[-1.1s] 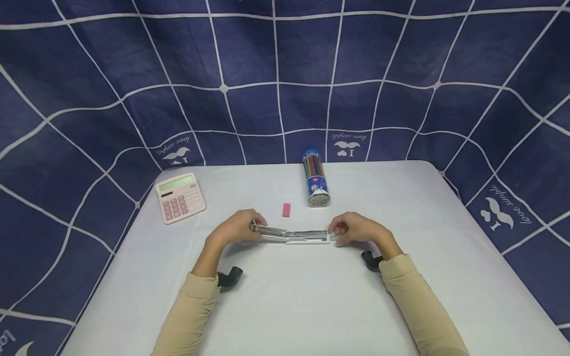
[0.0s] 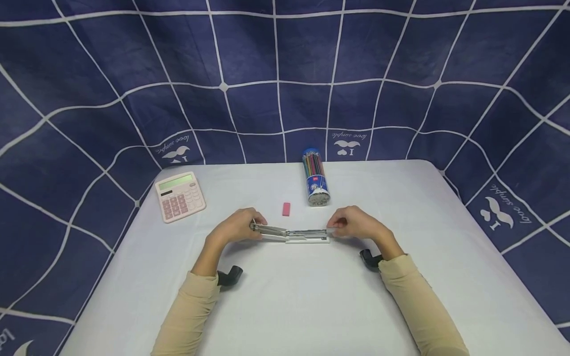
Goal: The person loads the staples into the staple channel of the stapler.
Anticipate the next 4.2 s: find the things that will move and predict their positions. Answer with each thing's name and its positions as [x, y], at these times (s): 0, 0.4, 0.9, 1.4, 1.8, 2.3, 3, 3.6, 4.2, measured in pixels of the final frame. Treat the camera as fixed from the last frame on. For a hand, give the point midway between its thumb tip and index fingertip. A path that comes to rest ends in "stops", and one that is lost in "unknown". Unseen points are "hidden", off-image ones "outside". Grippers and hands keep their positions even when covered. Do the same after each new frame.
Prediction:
silver strip of staples: [330, 230] [327, 231] [324, 232] [317, 232] stops
left hand: [259, 234] [259, 234] [259, 234] [259, 234] [259, 234] [252, 233] [251, 232] [271, 221] [293, 218]
right hand: [330, 234] [325, 235] [323, 235] [314, 235] [317, 237] stops

